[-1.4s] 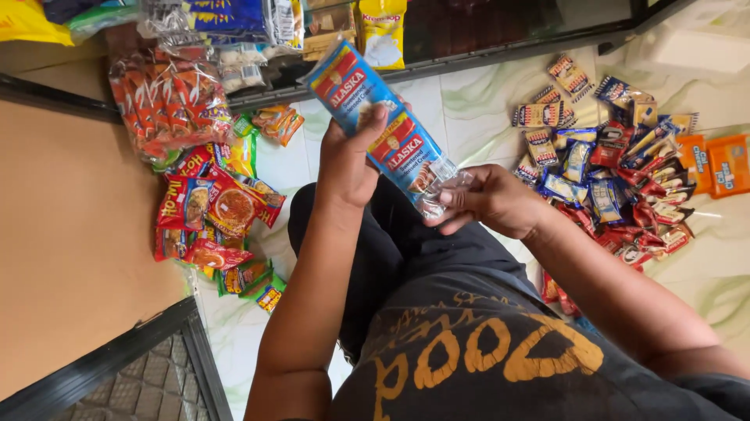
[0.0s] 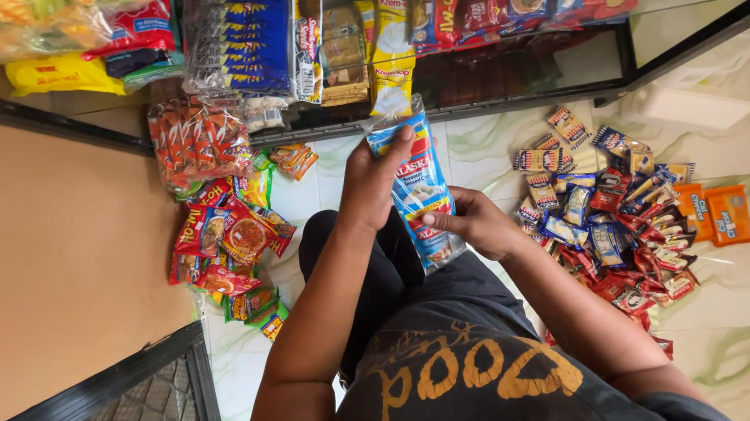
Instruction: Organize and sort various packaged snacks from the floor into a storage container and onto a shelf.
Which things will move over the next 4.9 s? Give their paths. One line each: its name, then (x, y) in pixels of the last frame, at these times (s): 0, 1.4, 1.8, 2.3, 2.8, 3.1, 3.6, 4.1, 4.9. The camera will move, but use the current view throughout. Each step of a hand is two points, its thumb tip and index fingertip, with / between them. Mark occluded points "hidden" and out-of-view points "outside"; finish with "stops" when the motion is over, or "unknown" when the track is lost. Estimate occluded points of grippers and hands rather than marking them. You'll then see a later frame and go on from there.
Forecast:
light blue Alaska sachet pack: (415, 187) (415, 198) (402, 192) (418, 159) (416, 149) (422, 144) (375, 26) (364, 33) (399, 25)
left hand: (401, 130)/(413, 122) (367, 118)/(398, 115) (346, 109)/(374, 113) (407, 167)/(408, 143) (421, 176)/(403, 134) (423, 175)/(404, 131) (370, 30)/outside (376, 66)/(365, 33) (415, 160)/(401, 134)
right hand: (427, 220)/(416, 208) (426, 219)/(416, 203) (420, 225)/(406, 216) (433, 187)/(418, 168) (450, 165)/(437, 156) (444, 158)/(435, 144) (386, 11)/(385, 4) (368, 22)/outside (432, 142)/(429, 130)

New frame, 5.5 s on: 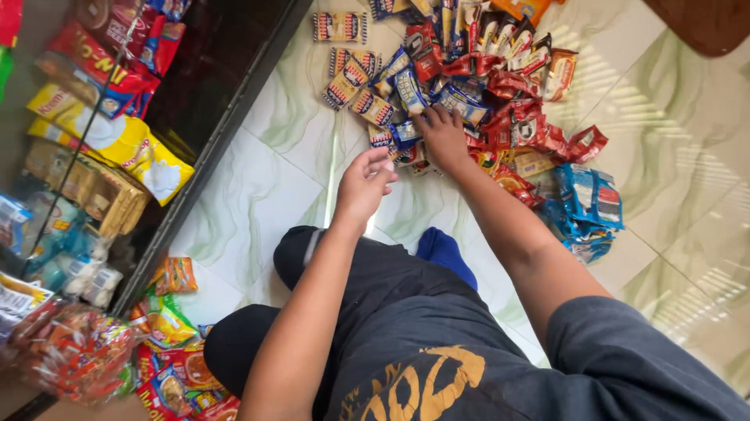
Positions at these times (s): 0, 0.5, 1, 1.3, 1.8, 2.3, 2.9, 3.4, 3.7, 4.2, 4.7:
blue Fudgee Barr packet: (407, 131) (345, 181) (275, 246) (244, 273) (187, 260) (208, 256) (196, 285) (186, 302) (196, 299) (196, 284) (189, 285)
left hand: (388, 167)/(385, 150) (321, 166)/(325, 162) (204, 256)/(221, 242) (186, 283)/(202, 273) (115, 311)/(135, 288) (145, 277)/(163, 263) (142, 296)/(150, 257) (100, 298)/(126, 273) (98, 303)/(159, 264) (124, 296)/(151, 281) (153, 303)/(166, 279)
right hand: (424, 134)/(415, 113) (364, 191)/(364, 155) (327, 217)/(318, 206) (274, 243)/(272, 234) (256, 254)/(252, 241) (255, 246)/(254, 245) (248, 276)/(241, 257) (245, 310)/(244, 285) (240, 304)/(232, 282) (245, 286)/(235, 272) (241, 289)/(229, 272)

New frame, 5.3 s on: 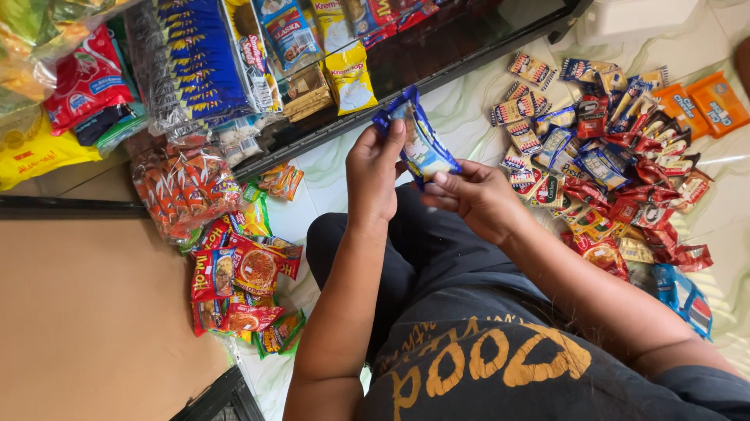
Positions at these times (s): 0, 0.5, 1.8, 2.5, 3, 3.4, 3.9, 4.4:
blue Fudgee Barr packet: (418, 140) (412, 146) (504, 97) (552, 77) (496, 85) (416, 108) (419, 97) (418, 96)
white plastic container: (642, 14) (642, 14) (642, 14) (642, 14) (526, 113) (443, 127) stops
left hand: (398, 124)/(405, 123) (377, 123)/(387, 129) (508, 77)/(508, 78) (571, 72)/(559, 64) (508, 87)/(498, 79) (425, 110)/(416, 100) (422, 106)/(415, 92) (414, 119)/(400, 105)
right hand: (442, 174)/(431, 165) (436, 186)/(422, 189) (534, 122)/(524, 124) (644, 23)/(649, 19) (531, 165)/(533, 154) (451, 161)/(451, 147) (434, 100)/(435, 88) (436, 94)/(440, 83)

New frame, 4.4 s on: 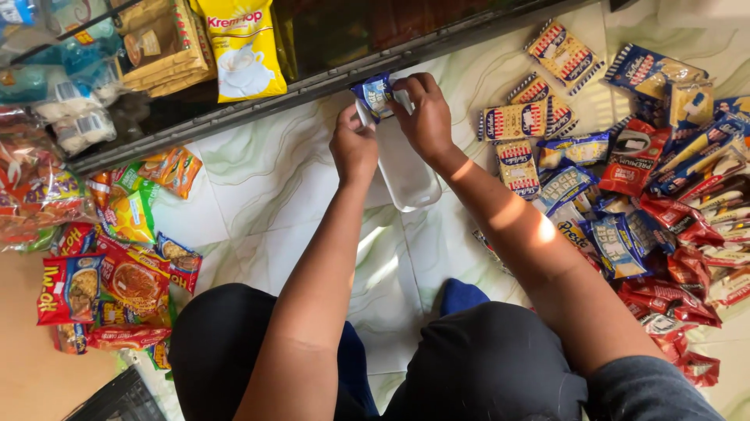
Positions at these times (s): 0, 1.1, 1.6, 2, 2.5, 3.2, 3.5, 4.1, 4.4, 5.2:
blue Fudgee Barr packet: (375, 96) (411, 83) stops
blue Fudgee Barr packet: (615, 243) (625, 227) (615, 220) (585, 204) (548, 199) (539, 183) (516, 190) (524, 174) (503, 187) (421, 102)
left hand: (369, 129)/(351, 108) (567, 207)/(564, 187) (597, 187)/(586, 180) (549, 159)/(548, 155) (509, 145)/(510, 148) (490, 126)/(489, 133) (479, 137)/(482, 141) (493, 169)/(492, 147) (484, 185)/(481, 165) (406, 114)/(398, 106)
right hand: (391, 104)/(397, 87) (609, 245)/(649, 235) (599, 251)/(593, 228) (589, 220)/(584, 218) (553, 208)/(564, 207) (532, 207)/(541, 208) (507, 212)/(513, 213) (513, 179)/(511, 166) (510, 163)/(507, 144) (426, 104)/(428, 91)

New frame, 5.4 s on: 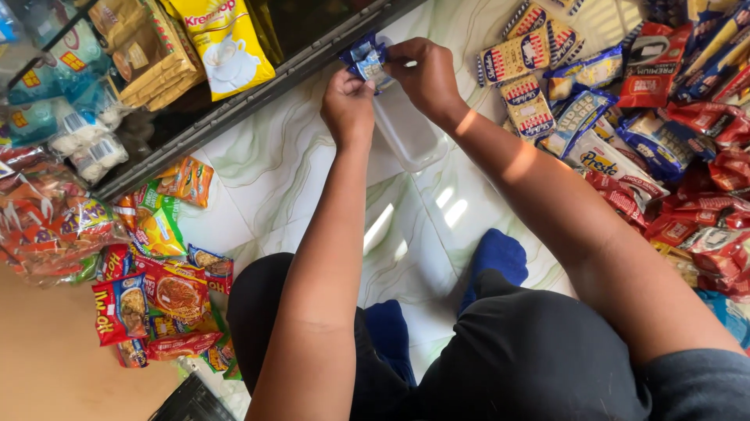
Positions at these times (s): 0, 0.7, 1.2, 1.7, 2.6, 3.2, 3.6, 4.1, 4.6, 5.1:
blue Fudgee Barr packet: (369, 66) (394, 64) (394, 86) stops
blue Fudgee Barr packet: (577, 120) (577, 120) (564, 131) (524, 112) (414, 111) (428, 109) (427, 127) (425, 140) (420, 137) (411, 144)
left hand: (371, 82)/(357, 69) (373, 82)/(347, 66) (372, 79)/(350, 65) (487, 132)/(470, 84) (387, 95)/(389, 91) (383, 84)/(390, 90) (420, 110)/(420, 110) (429, 107)/(424, 106) (404, 90)/(396, 91) (407, 107)/(413, 113)
right hand: (388, 68)/(391, 53) (406, 67)/(413, 35) (570, 120)/(595, 82) (519, 111)/(529, 80) (429, 144)/(428, 134) (460, 144)/(452, 142) (446, 152)/(441, 112) (438, 153)/(435, 129) (437, 153)/(435, 130) (427, 166)/(418, 143)

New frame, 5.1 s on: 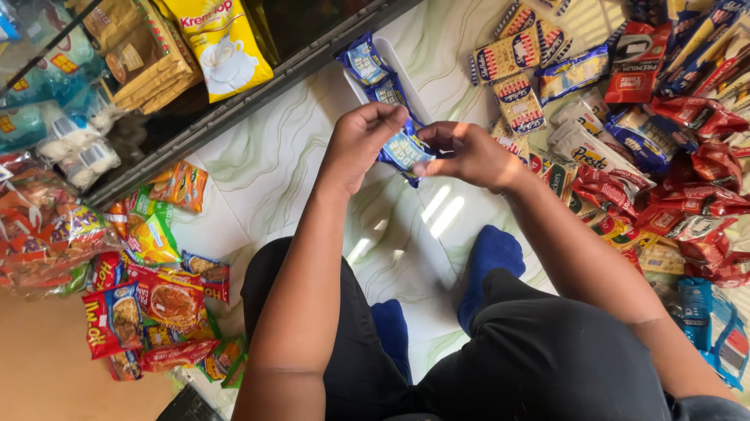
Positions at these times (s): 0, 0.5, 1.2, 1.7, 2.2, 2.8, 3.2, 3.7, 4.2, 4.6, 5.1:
blue Fudgee Barr packet: (388, 95) (388, 95) (376, 114) (371, 88) (372, 105) (373, 103) (376, 110) (370, 101) stops
blue Fudgee Barr packet: (403, 150) (372, 101) (341, 81) (355, 84) (366, 79) (360, 87) (362, 88) (358, 82) stops
left hand: (399, 114)/(405, 119) (372, 121)/(370, 109) (343, 97)/(333, 87) (351, 106)/(351, 78) (368, 110)/(349, 63) (366, 105)/(346, 80) (363, 103)/(343, 82) (365, 112)/(340, 73) (362, 109)/(335, 67) stops
right hand: (419, 172)/(409, 149) (418, 127)/(410, 111) (391, 128)/(400, 113) (380, 119)/(392, 101) (384, 104)/(388, 97) (380, 106)/(387, 96) (388, 128)/(392, 110) (383, 143)/(376, 118) (381, 146)/(372, 117) stops

